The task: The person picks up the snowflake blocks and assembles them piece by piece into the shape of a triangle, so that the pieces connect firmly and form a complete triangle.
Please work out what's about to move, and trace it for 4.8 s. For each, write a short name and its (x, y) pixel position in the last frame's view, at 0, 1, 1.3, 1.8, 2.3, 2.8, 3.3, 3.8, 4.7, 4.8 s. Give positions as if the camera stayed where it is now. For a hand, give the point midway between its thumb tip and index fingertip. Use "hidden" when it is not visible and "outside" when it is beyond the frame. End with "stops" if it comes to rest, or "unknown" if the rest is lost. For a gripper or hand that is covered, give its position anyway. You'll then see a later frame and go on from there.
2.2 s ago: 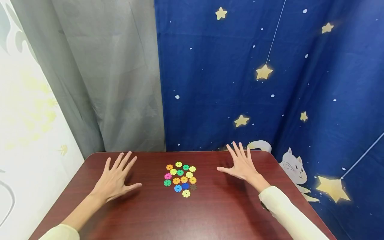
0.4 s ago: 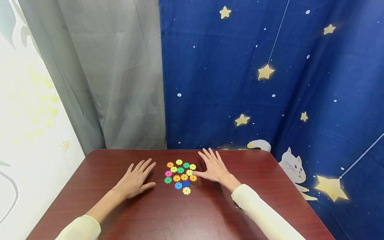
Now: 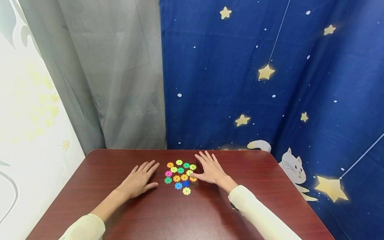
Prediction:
left hand: (155, 175) (161, 179) (162, 179) (164, 179) stops
right hand: (190, 165) (181, 168) (180, 168) (178, 170) (176, 175) (174, 177) (173, 178) stops

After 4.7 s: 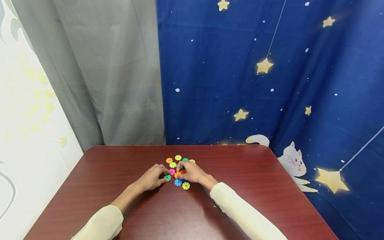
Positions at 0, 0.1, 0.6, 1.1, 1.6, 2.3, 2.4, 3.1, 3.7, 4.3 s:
green snowflake block: (167, 177) (167, 177) (167, 176) (170, 169) (171, 166) stops
orange snowflake block: (178, 175) (178, 175) (177, 173) (176, 165) (176, 160) (176, 159) (176, 159) (175, 158) (175, 159) (173, 162)
left hand: (165, 177) (165, 177) (165, 180) (167, 175) (168, 169) stops
right hand: (173, 175) (174, 176) (173, 173) (171, 165) (171, 159) stops

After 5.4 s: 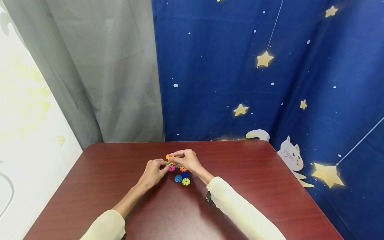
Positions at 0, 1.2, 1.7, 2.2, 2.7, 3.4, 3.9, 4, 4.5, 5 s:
orange snowflake block: (171, 161) (169, 157) (168, 156) (166, 158) (164, 158) (164, 160) (167, 154) (167, 153) (169, 150) (171, 149)
pink snowflake block: (172, 168) (172, 168) (172, 168) (172, 168) (172, 168) (171, 167) (174, 153) (175, 151) (175, 146) (177, 145)
left hand: (167, 167) (165, 157) (163, 158) (161, 160) (159, 160) (159, 161) (162, 156) (162, 154) (163, 150) (166, 149)
right hand: (166, 158) (165, 153) (167, 153) (172, 162) (168, 168) (169, 167) (170, 151) (170, 149) (170, 144) (173, 144)

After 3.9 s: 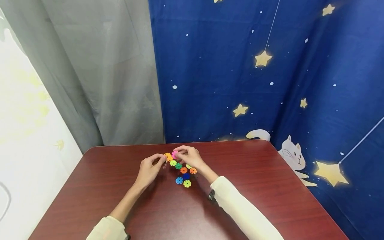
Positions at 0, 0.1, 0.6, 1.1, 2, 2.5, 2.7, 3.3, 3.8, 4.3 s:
green snowflake block: (166, 163) (165, 162) hidden hidden (171, 158) (172, 159) (173, 160) (171, 159) (171, 159) hidden
orange snowflake block: (167, 157) (167, 155) (169, 152) (171, 151) (173, 151) (174, 152) (176, 153) (173, 154) (173, 153) (170, 151)
pink snowflake block: (175, 155) (175, 153) (175, 148) (177, 147) (177, 145) (177, 147) (177, 148) (174, 150) (174, 150) (172, 148)
left hand: (162, 158) (162, 157) (164, 153) (167, 152) (168, 152) (170, 153) (171, 153) (168, 152) stops
right hand: (170, 154) (171, 151) (170, 146) (173, 146) (173, 144) (172, 144) (172, 146) (169, 146) stops

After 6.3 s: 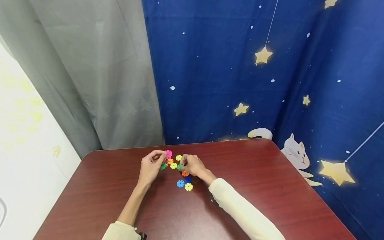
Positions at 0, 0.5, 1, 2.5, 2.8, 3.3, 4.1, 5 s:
green snowflake block: (163, 166) (164, 166) (164, 166) hidden hidden (156, 163) (155, 161) (163, 172)
green snowflake block: (180, 167) (179, 156) (177, 151) (173, 149) (172, 150) (170, 151) (169, 150) (166, 152)
right hand: (176, 167) (176, 154) (173, 148) (168, 146) (168, 147) (166, 147) (164, 145) (163, 148)

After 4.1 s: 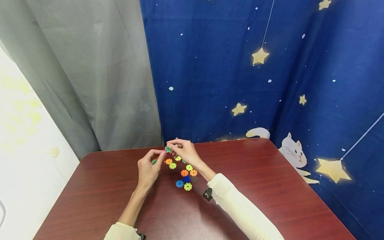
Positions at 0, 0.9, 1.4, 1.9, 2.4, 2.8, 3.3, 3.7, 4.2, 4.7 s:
green snowflake block: (154, 161) (163, 172) (161, 174) (160, 173) stops
yellow snowflake block: (173, 165) (173, 165) (173, 165) (173, 165) (173, 165) (172, 167) (173, 166) (174, 159) (173, 152) (171, 149)
right hand: (163, 145) (162, 148) (161, 150) (167, 153) (170, 165) (169, 168) (170, 165) (170, 157) (169, 150) (167, 147)

